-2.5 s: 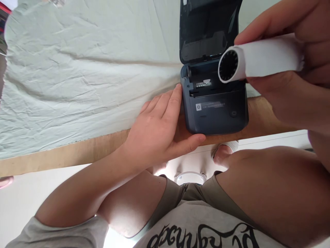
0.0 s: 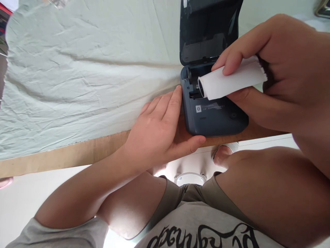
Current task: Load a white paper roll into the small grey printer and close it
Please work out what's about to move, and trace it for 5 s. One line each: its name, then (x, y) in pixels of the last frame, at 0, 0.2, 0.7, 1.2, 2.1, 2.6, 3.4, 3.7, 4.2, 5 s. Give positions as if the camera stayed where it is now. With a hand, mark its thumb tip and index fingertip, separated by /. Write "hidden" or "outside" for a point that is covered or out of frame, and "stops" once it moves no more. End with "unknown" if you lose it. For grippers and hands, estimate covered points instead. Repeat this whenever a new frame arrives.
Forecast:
thin white paper roll with wide black core: (230, 79) (230, 78) (228, 79) (223, 78) (213, 83) (213, 89) (213, 89) (213, 90) (216, 108) (216, 108)
left hand: (207, 141)/(184, 88) (207, 142)/(185, 88) (207, 141)/(183, 89) (206, 141)/(182, 88) (205, 142)/(184, 89) (203, 138)/(204, 92) (201, 136)/(206, 103) (200, 136)/(206, 103) (199, 136)/(205, 103) (205, 140)/(198, 91)
right hand: (239, 84)/(219, 74) (237, 86)/(219, 75) (238, 84)/(220, 75) (235, 81)/(217, 75) (222, 78)/(222, 77) (218, 113)/(216, 104) (224, 78)/(223, 51) (221, 80)/(220, 54) (247, 59)/(239, 50) (211, 81)/(208, 61)

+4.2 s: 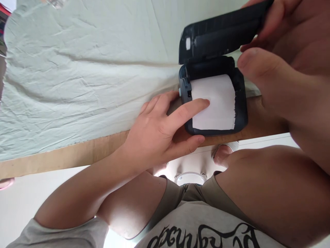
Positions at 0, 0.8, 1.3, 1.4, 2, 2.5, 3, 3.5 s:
left hand: (198, 135)/(204, 103) (205, 140)/(197, 90) (209, 150)/(185, 87) (210, 147)/(185, 88) (208, 142)/(182, 89) (213, 141)/(180, 88) (214, 147)/(181, 90) (213, 147)/(181, 89)
right hand: (246, 57)/(238, 48) (210, 80)/(207, 60) (244, 64)/(222, 53) (239, 68)/(217, 55) (245, 70)/(215, 53) (224, 77)/(231, 42) (220, 64)/(217, 61) (203, 86)/(210, 75)

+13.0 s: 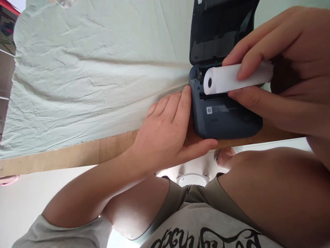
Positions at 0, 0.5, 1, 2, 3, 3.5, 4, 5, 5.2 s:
thick white paper roll with narrow core: (237, 77) (235, 78) (225, 87) (225, 88) (223, 89) (230, 106) stops
left hand: (220, 151)/(189, 88) (218, 149)/(193, 90) (218, 150)/(193, 90) (220, 149)/(193, 90) (218, 148)/(223, 104) (217, 146)/(222, 108) (217, 144)/(221, 108) (220, 146)/(208, 88) (222, 146)/(200, 80)
right hand: (236, 87)/(227, 75) (234, 87)/(225, 79) (239, 84)/(229, 80) (237, 100)/(231, 97) (235, 104)/(233, 111) (243, 74)/(244, 16) (266, 52)/(242, 22) (242, 85)/(218, 62) (244, 83)/(220, 62)

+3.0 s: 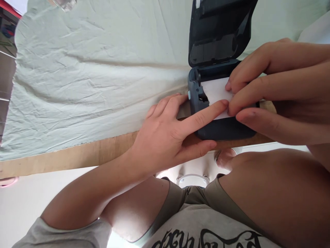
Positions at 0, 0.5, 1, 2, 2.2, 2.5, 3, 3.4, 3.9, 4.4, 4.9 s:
thick white paper roll with narrow core: (222, 90) (229, 108) stops
left hand: (217, 149)/(222, 105) (216, 148)/(221, 110) (217, 145)/(220, 109) (219, 147)/(207, 90) (221, 147)/(199, 82) (221, 149)/(193, 88) stops
right hand: (233, 106)/(232, 113) (241, 76)/(241, 20) (263, 55)/(239, 26) (240, 88)/(217, 64) (242, 86)/(218, 65) (233, 87)/(216, 64) (232, 85)/(217, 66) (232, 85)/(219, 63) (235, 87)/(219, 63) (235, 88)/(218, 63) (236, 85)/(220, 56)

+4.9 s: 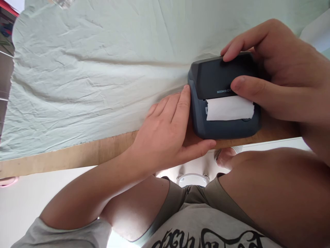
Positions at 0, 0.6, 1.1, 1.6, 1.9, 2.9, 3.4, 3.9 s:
thick white paper roll with narrow core: (229, 107) (229, 107) (229, 107) (229, 107) (229, 107) (221, 87) hidden hidden
right hand: (237, 82)/(220, 54) (238, 65)/(227, 41) (243, 86)/(223, 40) (228, 95)/(220, 45) (234, 99)/(224, 45) (211, 88)/(219, 66) unknown

